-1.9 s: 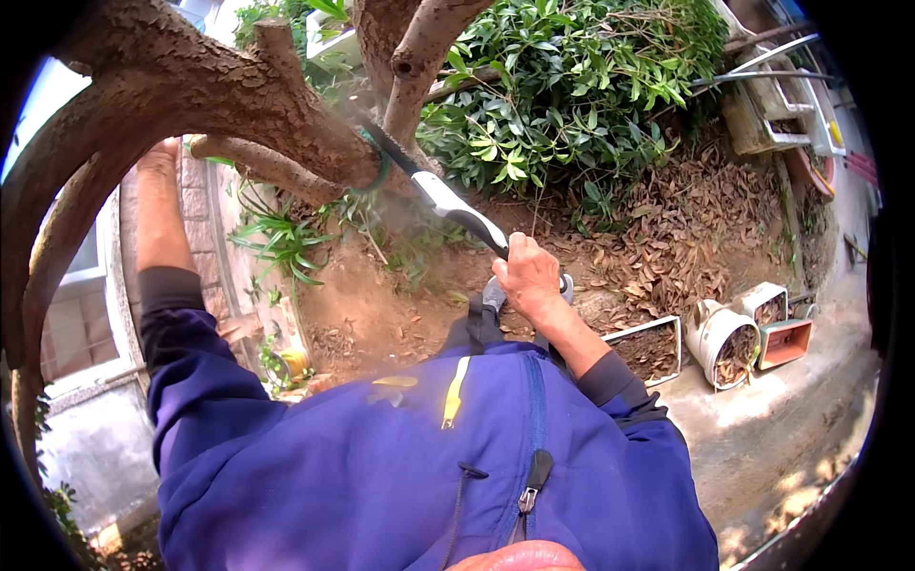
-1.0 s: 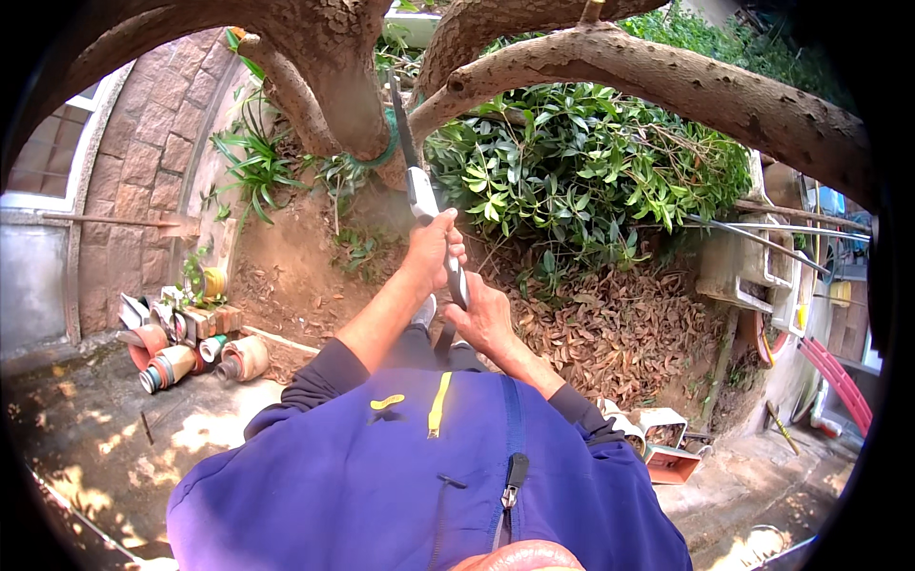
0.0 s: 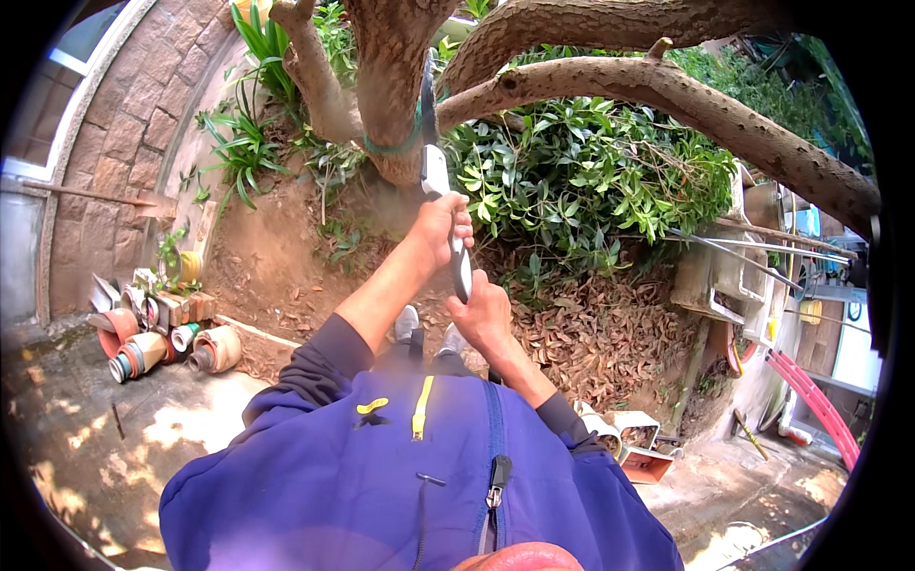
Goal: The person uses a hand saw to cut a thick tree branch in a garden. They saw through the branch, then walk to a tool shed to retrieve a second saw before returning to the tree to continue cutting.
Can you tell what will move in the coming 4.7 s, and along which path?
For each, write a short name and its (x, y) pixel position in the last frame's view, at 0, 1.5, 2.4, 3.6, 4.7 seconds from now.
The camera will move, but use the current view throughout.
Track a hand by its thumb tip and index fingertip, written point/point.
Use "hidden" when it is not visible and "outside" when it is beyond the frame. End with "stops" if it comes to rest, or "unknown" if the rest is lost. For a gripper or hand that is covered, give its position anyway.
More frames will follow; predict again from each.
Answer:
hand saw with white and black handle: (436, 174) (452, 170) (452, 168) (444, 186) (459, 204)
left hand: (466, 196)/(457, 207) (483, 192)/(481, 201) (485, 190)/(478, 201) (474, 211)/(469, 219) (488, 229)/(482, 239)
right hand: (453, 297)/(473, 289) (474, 292)/(491, 282) (480, 291)/(496, 280) (465, 309)/(483, 298) (476, 317)/(491, 308)

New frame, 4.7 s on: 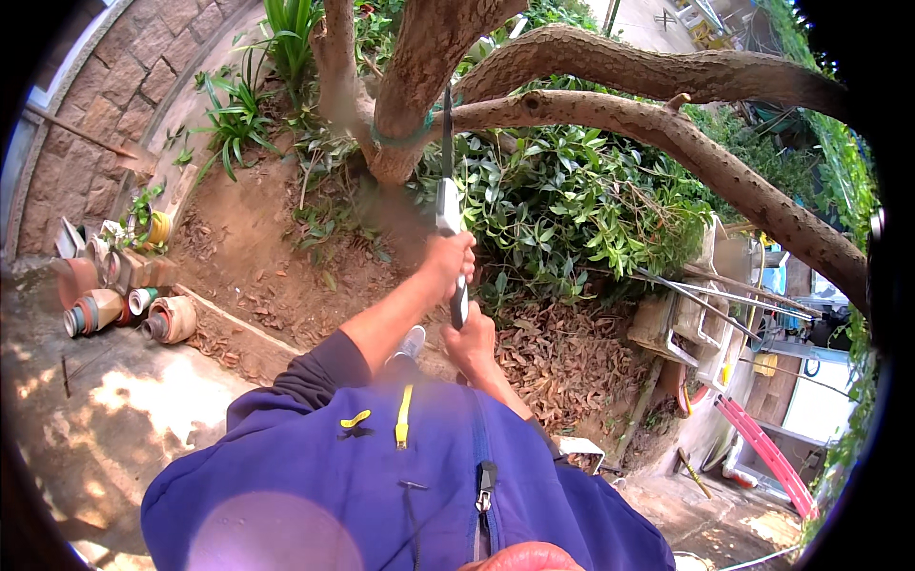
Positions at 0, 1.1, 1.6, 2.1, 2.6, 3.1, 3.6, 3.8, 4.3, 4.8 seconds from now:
hand saw with white and black handle: (449, 208) (449, 194) (446, 164) (439, 162) stops
left hand: (474, 237)/(466, 245) (471, 222)/(467, 229) (467, 189)/(460, 196) (458, 188)/(454, 194) (454, 185)/(454, 194) (460, 188)/(456, 193) (457, 188)/(454, 194) stops
right hand: (448, 321)/(463, 314) (447, 308)/(463, 301) (438, 277)/(456, 273) (437, 275)/(452, 269) (436, 274)/(453, 267) (436, 272)/(451, 266) (434, 274)/(450, 268) (433, 274)/(451, 269) stops

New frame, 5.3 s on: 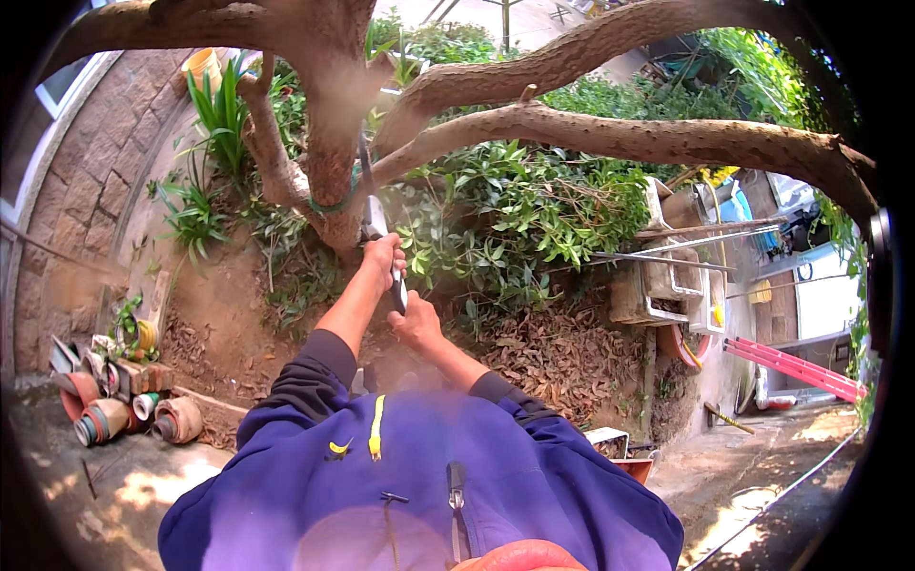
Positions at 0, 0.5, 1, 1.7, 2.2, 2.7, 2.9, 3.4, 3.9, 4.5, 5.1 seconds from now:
hand saw with white and black handle: (376, 220) (377, 219) (371, 220) (371, 219) (367, 218) (374, 217) (376, 217) (386, 247) (387, 244) (399, 266) (396, 258)
left hand: (400, 237)/(395, 245) (401, 237)/(400, 243) (392, 235)/(392, 242) (395, 238)/(392, 243) (386, 231)/(385, 239) (394, 232)/(393, 242) (400, 235)/(397, 241) (412, 265)/(409, 272) (414, 262)/(412, 270) (424, 285)/(419, 292) (423, 273)/(420, 281)
right hand: (394, 315)/(409, 306) (397, 314)/(410, 304) (393, 312)/(407, 303) (391, 311)/(406, 302) (388, 308)/(399, 301) (393, 311)/(407, 302) (396, 314)/(412, 305) (409, 344)/(424, 333) (414, 339)/(427, 328) (424, 357)/(436, 346) (423, 349)/(437, 338)

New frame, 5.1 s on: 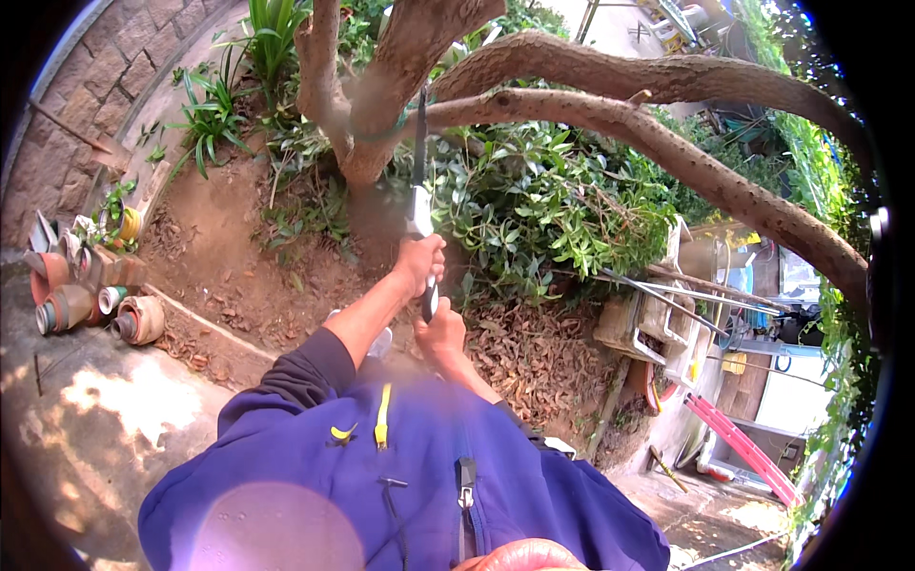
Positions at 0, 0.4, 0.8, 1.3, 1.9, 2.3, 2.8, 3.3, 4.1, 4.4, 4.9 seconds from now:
hand saw with white and black handle: (420, 213) (418, 233) (415, 189) (415, 175) (416, 197) (418, 198) (474, 272) (496, 345) (423, 348) (413, 339) (398, 374)
left hand: (445, 237)/(439, 245) (442, 257)/(438, 264) (439, 217)/(434, 224) (438, 201)/(435, 208) (438, 225)/(429, 232) (439, 228)/(432, 234) (483, 310)/(475, 299) outside unknown
right hand: (419, 316)/(437, 309) (420, 332)/(435, 327) (414, 298)/(434, 292) (416, 285)/(438, 279) (415, 303)/(430, 297) (416, 305)/(431, 299) (448, 326)/(457, 317) (471, 374)/(479, 375) (381, 365)/(390, 373) (364, 361)/(373, 368) (345, 392)/(357, 397)

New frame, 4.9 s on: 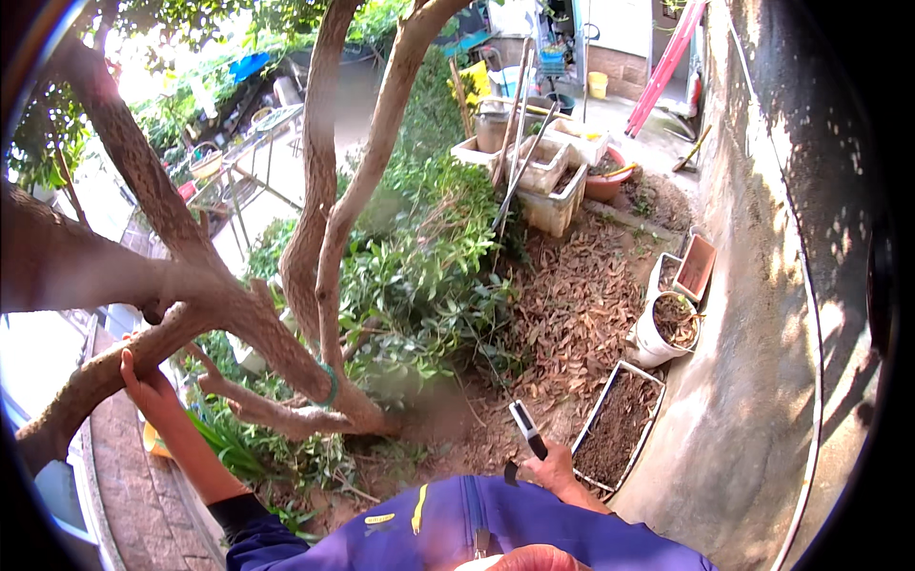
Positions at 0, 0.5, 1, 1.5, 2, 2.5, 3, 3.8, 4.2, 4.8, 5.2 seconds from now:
hand saw with white and black handle: (520, 415) (533, 412) (524, 417) (482, 410) (363, 375) (343, 366) (340, 366) (337, 363) (336, 363) (332, 354) (338, 344)
left hand: (124, 360)/(124, 339) (135, 357)/(130, 342) (134, 347)/(132, 334) (152, 354)/(140, 336) (225, 403)/(211, 390) (356, 372)/(367, 375) (355, 373)/(359, 381) (360, 371)/(359, 381) (358, 377)/(356, 384) (355, 370)/(353, 371) (360, 361)/(357, 366)
right hand: (527, 462)/(535, 453) (539, 458)/(549, 448) (531, 466)/(539, 460) (487, 467)/(498, 457) (389, 437)/(397, 427) (365, 431)/(371, 420) (373, 474)/(388, 460) (368, 472)/(387, 460) (362, 471)/(379, 460) (369, 459)/(381, 449) (374, 448)/(389, 439)

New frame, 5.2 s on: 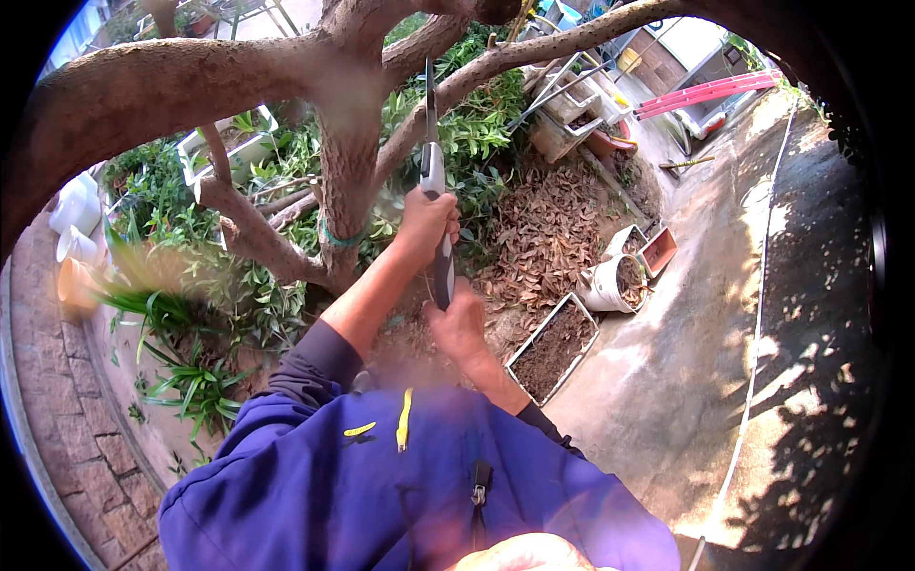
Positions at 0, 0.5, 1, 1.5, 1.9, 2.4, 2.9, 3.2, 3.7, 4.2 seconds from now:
hand saw with white and black handle: (432, 174) (433, 196) (427, 151) (438, 171) (436, 168) (435, 171) (430, 178) (427, 180) (438, 197) (441, 186)
left hand: (456, 202)/(449, 206) (459, 220)/(451, 224) (453, 151)/(447, 168) (460, 167)/(454, 189) (460, 165)/(454, 184) (461, 167)/(454, 185) (453, 177)/(444, 198) (450, 180)/(443, 198) (463, 217)/(454, 222) (461, 204)/(453, 212)
right hand: (430, 305)/(450, 297) (428, 336)/(450, 321) (421, 286)/(440, 272) (437, 324)/(446, 297) (432, 320)/(438, 300) (432, 318)/(434, 304) (416, 331)/(420, 313) (412, 327)/(422, 303) (425, 341)/(436, 323) (429, 329)/(439, 319)

